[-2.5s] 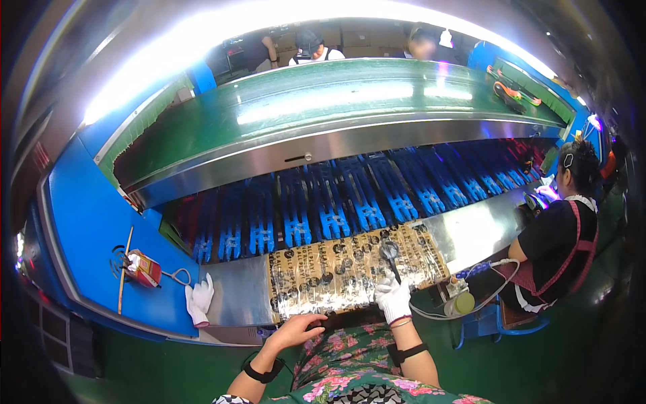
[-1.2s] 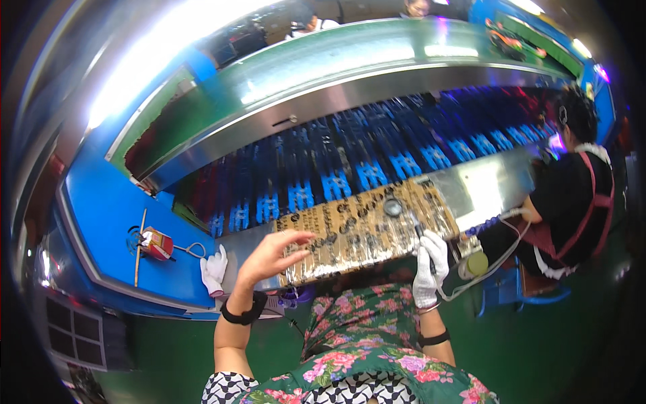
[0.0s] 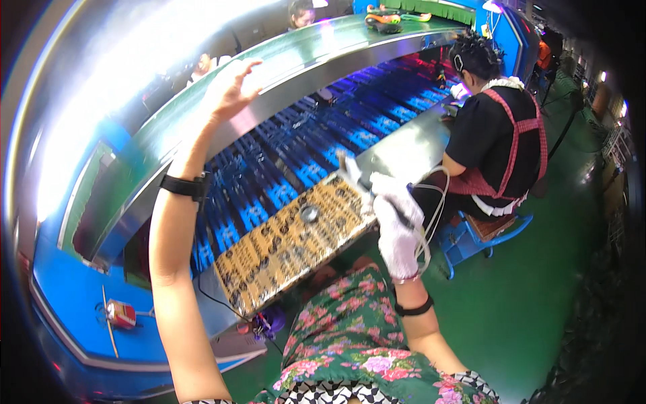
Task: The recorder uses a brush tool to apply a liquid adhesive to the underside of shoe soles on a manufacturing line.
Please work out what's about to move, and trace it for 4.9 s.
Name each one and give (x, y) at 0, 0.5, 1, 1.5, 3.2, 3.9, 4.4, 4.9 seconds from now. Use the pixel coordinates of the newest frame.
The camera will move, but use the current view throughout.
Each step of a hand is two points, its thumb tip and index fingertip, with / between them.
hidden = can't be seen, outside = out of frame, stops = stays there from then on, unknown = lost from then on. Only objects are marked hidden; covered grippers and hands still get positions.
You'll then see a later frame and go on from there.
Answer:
black shoe sole with green and orange trim: (384, 23) (384, 23) (383, 24) (335, 49) (285, 273) (294, 274) (295, 276) (282, 272)
black-handled glue brush with feed tube: (382, 198) (386, 197) (397, 189) (384, 205) (316, 261) (319, 254) (306, 250) (324, 301)
left hand: (256, 86)/(261, 59) (374, 59)/(369, 45) (388, 41)/(385, 33) (289, 60)/(288, 58) (261, 273)/(293, 257) (268, 280)/(304, 257) (269, 278)/(311, 263) (257, 271)/(302, 257)
right hand: (381, 199)/(376, 190) (378, 198)/(383, 188) (385, 181)/(389, 176) (372, 203)/(373, 194) (307, 266)/(304, 255) (313, 259)/(311, 248) (305, 254)/(298, 243) (321, 307)/(311, 300)

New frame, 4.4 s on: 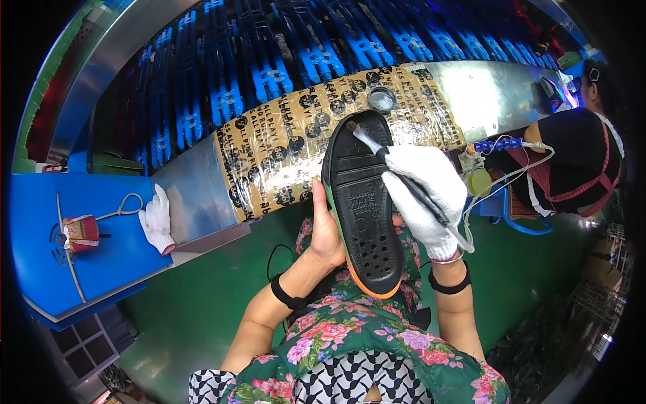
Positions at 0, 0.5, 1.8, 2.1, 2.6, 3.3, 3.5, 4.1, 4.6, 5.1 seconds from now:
black shoe sole with green and orange trim: (363, 202) (340, 189) (368, 208) (368, 208) (350, 190) (354, 192) (364, 195) (366, 197) (369, 197) (364, 195)
black-handled glue brush with feed tube: (402, 174) (404, 262) (409, 188) (408, 189) (401, 273) (398, 262) (423, 240) (415, 246) (413, 256) (421, 234)
left hand: (305, 181)/(379, 180) (288, 166)/(366, 165) (307, 186)/(386, 184) (311, 186)/(377, 180) (294, 171)/(371, 175) (301, 166)/(375, 176) (310, 166)/(383, 179) (314, 163)/(383, 180) (322, 157)/(387, 180) (303, 168)/(377, 173)
right hand: (394, 177)/(396, 159) (391, 264)/(388, 257) (400, 189)/(408, 170) (395, 190)/(403, 172) (393, 280)/(382, 269) (390, 268)/(381, 258) (404, 247)/(404, 235) (399, 249)/(397, 239) (396, 260)/(396, 250) (408, 237)/(411, 224)

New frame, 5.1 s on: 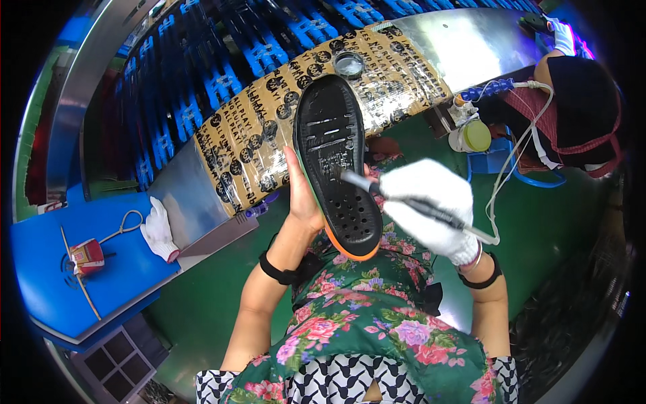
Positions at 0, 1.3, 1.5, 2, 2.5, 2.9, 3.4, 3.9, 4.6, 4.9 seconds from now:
black shoe sole with green and orange trim: (336, 165) (350, 178) (346, 177) (342, 168) (340, 176) (330, 173) (321, 153) (308, 138) (300, 133) (299, 131)
black-handled glue brush with feed tube: (404, 199) (378, 167) (368, 171) (356, 197) (378, 182) (372, 187) (363, 212) (362, 218) (371, 220) (373, 216)
left hand: (277, 150)/(353, 140) (296, 170)/(352, 147) (299, 172)/(354, 147) (290, 178)/(343, 153) (289, 169)/(345, 149) (284, 167)/(336, 147) (278, 155)/(359, 159) (263, 147)/(345, 136) (247, 146)/(329, 119) (242, 142)/(327, 114)
right hand: (390, 204)/(389, 188) (368, 173)/(370, 152) (363, 184)/(357, 157) (350, 207)/(345, 184) (369, 192)/(372, 170) (365, 195)/(364, 175) (357, 224)/(350, 199) (356, 225)/(350, 204) (365, 223)/(365, 208) (367, 226)/(367, 208)

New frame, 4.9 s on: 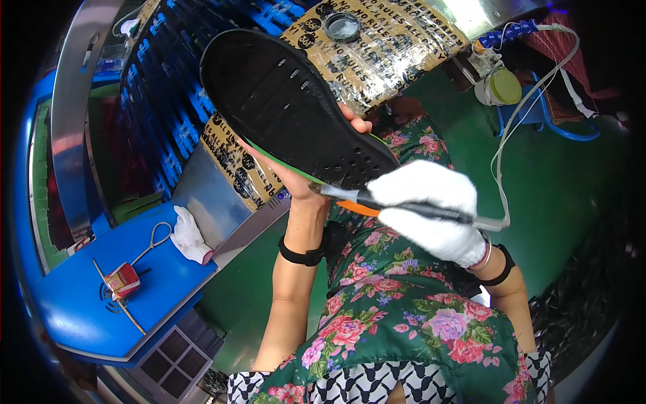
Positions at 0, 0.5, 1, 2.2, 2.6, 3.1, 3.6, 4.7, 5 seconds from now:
black shoe sole with green and orange trim: (295, 117) (298, 116) (297, 115) (300, 108) (304, 101) (317, 93) (316, 92) (358, 98) (381, 108)
black-handled glue brush with feed tube: (394, 205) (401, 192) (409, 189) (432, 203) (434, 214) (441, 224) (444, 222) (448, 199) (448, 200)
left hand: (237, 143)/(321, 91) (239, 142)/(328, 89) (235, 140)/(321, 84) (233, 144)/(332, 82) (229, 144)/(338, 76) (228, 142)/(347, 67) (230, 141)/(348, 67) (265, 99)/(377, 73) (335, 72)/(391, 83)
right hand: (388, 217)/(384, 197) (393, 206)/(392, 181) (402, 202)/(400, 178) (425, 218)/(425, 197) (425, 226)/(427, 207) (433, 243)/(435, 226) (437, 238)/(439, 225) (447, 202)/(447, 187) (448, 201)/(441, 188)

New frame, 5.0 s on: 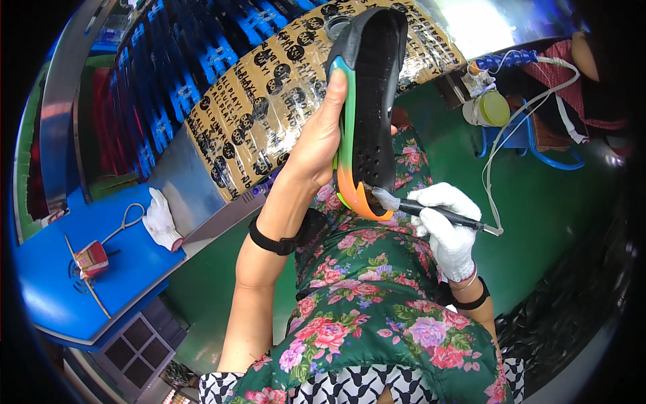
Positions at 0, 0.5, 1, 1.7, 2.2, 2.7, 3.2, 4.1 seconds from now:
black shoe sole with green and orange trim: (368, 113) (366, 118) (382, 119) (425, 103) (412, 108) (393, 101) (339, 98) (272, 102)
black-handled glue brush with feed tube: (424, 210) (423, 205) (428, 183) (452, 177) (443, 180) (433, 175) (402, 185) (379, 222)
left hand: (329, 71)/(382, 90) (332, 70)/(382, 94) (340, 69)/(398, 79) (373, 183)/(387, 151) (243, 81)/(255, 64) (240, 121)/(209, 109) (274, 119)/(368, 98) (202, 154)/(321, 81)
right hand: (424, 211)/(419, 197) (429, 206)/(422, 192) (445, 163)/(409, 153) (471, 162)/(437, 136) (457, 169)/(428, 147) (446, 161)/(413, 140) (397, 176)/(372, 155) (376, 230)/(358, 215)

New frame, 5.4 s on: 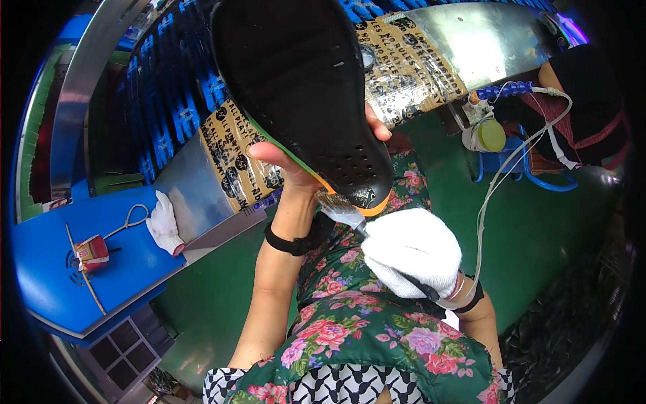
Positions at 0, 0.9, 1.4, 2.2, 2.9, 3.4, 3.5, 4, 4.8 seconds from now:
black shoe sole with green and orange trim: (305, 103) (364, 83) (354, 89) (356, 88) (370, 94) (400, 133) (399, 142) (392, 169) (381, 154)
black-handled glue brush with feed tube: (378, 243) (419, 195) (404, 201) (395, 208) (397, 212) (388, 240) (398, 240) (389, 238) (443, 161)
left hand: (233, 164)/(357, 103) (308, 80)/(382, 91) (299, 81)/(374, 94) (272, 99)/(386, 91) (287, 74)/(394, 92) (370, 96)/(408, 126) (378, 100)/(405, 123) (415, 133)/(414, 147) (338, 119)/(404, 144)
right hand: (377, 255)/(368, 244) (409, 198)/(413, 182) (392, 206)/(394, 187) (383, 217)/(383, 201) (392, 221)/(390, 207) (381, 247)/(374, 240) (393, 255)/(391, 242) (386, 253)/(377, 248) (429, 159)/(431, 144)

